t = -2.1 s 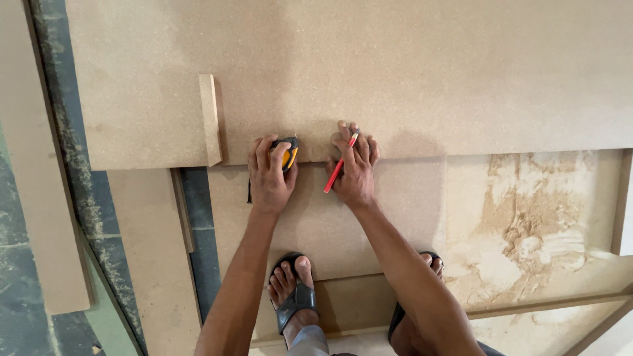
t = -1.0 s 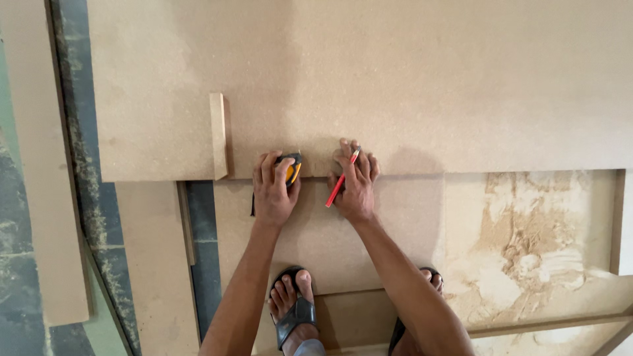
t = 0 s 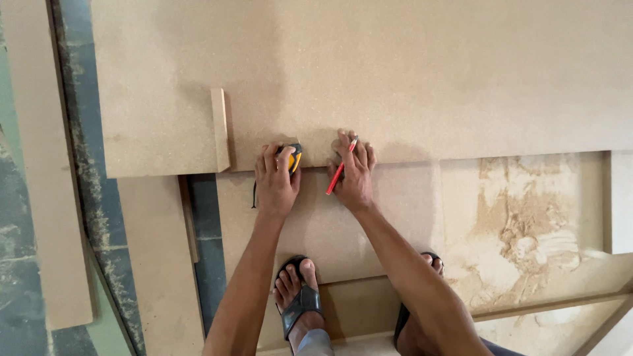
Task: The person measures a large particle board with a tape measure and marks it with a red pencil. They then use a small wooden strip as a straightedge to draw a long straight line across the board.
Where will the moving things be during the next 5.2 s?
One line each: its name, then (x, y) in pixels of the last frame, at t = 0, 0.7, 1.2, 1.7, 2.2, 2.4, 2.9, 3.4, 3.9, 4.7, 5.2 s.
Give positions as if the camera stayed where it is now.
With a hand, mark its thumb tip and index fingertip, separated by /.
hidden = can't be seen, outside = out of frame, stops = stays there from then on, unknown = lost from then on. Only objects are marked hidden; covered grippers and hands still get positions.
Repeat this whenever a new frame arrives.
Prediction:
yellow and black tape measure: (290, 158) (288, 160) (253, 194) (217, 219) (236, 151) (329, 116) (385, 96) (409, 81) (435, 76) (462, 10) (468, 10)
red pencil: (341, 166) (324, 159) (328, 139) (255, 124) (479, 65) (508, 73) (486, 76) (505, 53) (505, 79) (555, 36) (566, 47)
short wooden stick: (221, 130) (221, 130) (221, 130) (243, 121) (527, 78) (547, 74) (513, 39) (515, 27) (558, 43) (563, 12) (577, 25)
large particle board: (366, 75) (485, 23) stops
left hand: (296, 165)/(290, 146) (299, 156)/(295, 149) (260, 193)/(258, 180) (219, 211)/(220, 208) (242, 137)/(247, 129) (341, 115)/(340, 108) (397, 89)/(393, 86) (420, 75)/(417, 70) (444, 79)/(442, 71) (472, 9)/(465, 6) (479, 10)/(472, 6)
right hand: (331, 162)/(338, 137) (306, 153)/(305, 143) (304, 136)/(305, 123) (241, 142)/(255, 104) (450, 69)/(436, 50) (481, 81)/(477, 66) (470, 63)/(470, 55) (496, 49)/(510, 30) (485, 68)/(488, 60) (551, 33)/(566, 18) (568, 40)/(576, 30)

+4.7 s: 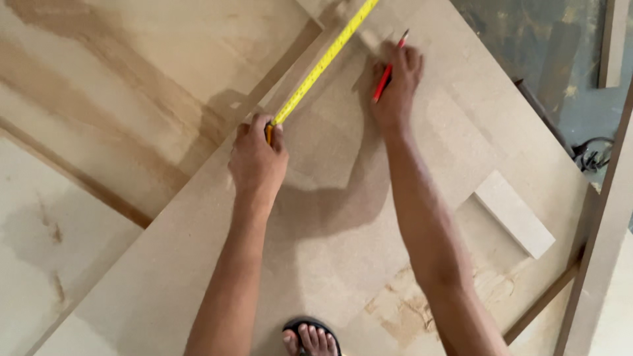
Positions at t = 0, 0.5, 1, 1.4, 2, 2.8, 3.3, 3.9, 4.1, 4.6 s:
yellow and black tape measure: (269, 133) (277, 124) (275, 136) (280, 133) (279, 140) (251, 173) (174, 248) (136, 315) (129, 314) (134, 306)
red pencil: (390, 69) (412, 56) (410, 61) (416, 59) (415, 61) (437, 52) (509, 4) (503, 32) (502, 29) (504, 20)
short wooden stick: (378, 47) (405, 33) (399, 34) (405, 31) (402, 37) (422, 28) outside (480, 13) (479, 17) (479, 7)
left hand: (278, 127)/(269, 122) (287, 118)/(278, 113) (286, 128)/(277, 122) (290, 129)/(281, 122) (289, 136)/(279, 129) (261, 167)/(253, 161) (182, 236)/(171, 223) (141, 310)/(130, 300) (138, 309)/(129, 307) (142, 302)/(135, 298)
right hand: (383, 66)/(386, 46) (408, 48)/(409, 33) (409, 54)/(409, 35) (412, 46)/(415, 34) (408, 49)/(410, 41) (432, 43)/(430, 30) (502, 2)/outside (477, 30)/(478, 18) (494, 30)/(494, 22) (488, 21)/(483, 15)

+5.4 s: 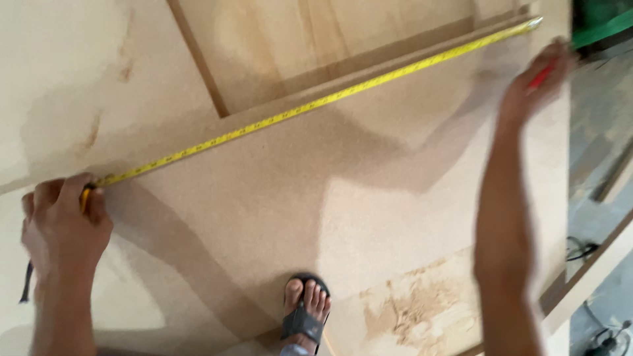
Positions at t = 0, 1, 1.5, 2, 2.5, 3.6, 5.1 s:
yellow and black tape measure: (86, 197) (33, 221) (12, 213) (6, 203) (7, 204) (20, 204) (24, 204)
red pencil: (542, 75) (173, 256) (136, 217) (119, 180) (115, 177) (126, 177) (127, 180)
left hand: (95, 199)/(90, 191) (35, 220)/(32, 208) (18, 214)/(16, 202) (26, 205)/(19, 194) (30, 208)/(23, 195) (44, 216)/(31, 196) (47, 211)/(38, 197)
right hand: (544, 59)/(549, 46) (160, 246)/(142, 230) (120, 214)/(108, 209) (100, 180)/(88, 175) (102, 179)/(83, 175) (108, 177)/(97, 177) (113, 181)/(95, 178)

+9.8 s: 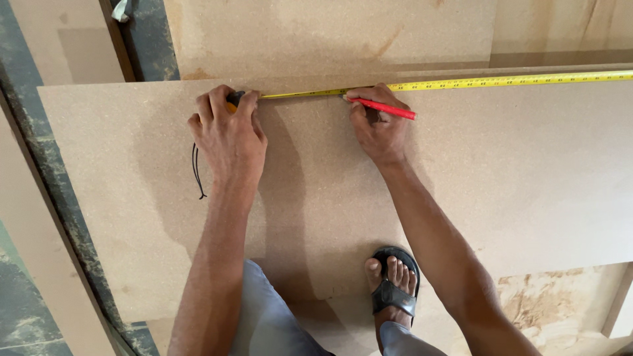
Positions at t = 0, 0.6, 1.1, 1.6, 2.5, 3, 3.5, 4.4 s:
yellow and black tape measure: (234, 101) (234, 102) (233, 101) (232, 101) (229, 97) (228, 97) (246, 114) (311, 200)
red pencil: (381, 107) (381, 106) (380, 107) (380, 106) (386, 100) (385, 100) (383, 132) (401, 248)
left hand: (250, 113)/(254, 98) (251, 113)/(254, 98) (250, 113)/(254, 99) (249, 112)/(253, 97) (247, 110)/(250, 94) (245, 109)/(249, 93) (264, 118)/(253, 75) (322, 192)/(320, 194)
right hand: (358, 103)/(352, 94) (358, 105)/(351, 97) (357, 105)/(349, 100) (357, 104)/(349, 100) (364, 104)/(354, 102) (363, 103)/(354, 99) (361, 134)/(351, 134) (385, 231)/(379, 205)

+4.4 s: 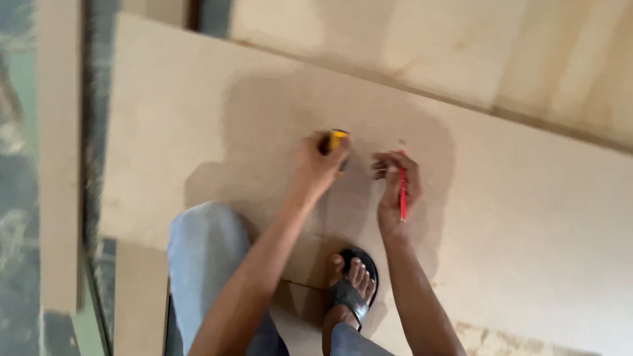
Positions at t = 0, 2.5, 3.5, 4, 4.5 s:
yellow and black tape measure: (337, 144) (444, 155) stops
red pencil: (403, 188) outside (388, 282) (313, 262) (304, 263)
long wooden straightedge strip: hidden outside (387, 247) (308, 194) (296, 182)
large particle board: (405, 203) (405, 203) (391, 152) (403, 168) (403, 168)
left hand: (348, 138)/(343, 149) (236, 225)/(238, 206) (137, 126)/(109, 116) (225, 160)/(200, 125) (289, 143)/(294, 114)
right hand: (394, 165)/(392, 152) outside (362, 270)/(404, 265) (276, 253)/(323, 241) (297, 247)/(309, 240)

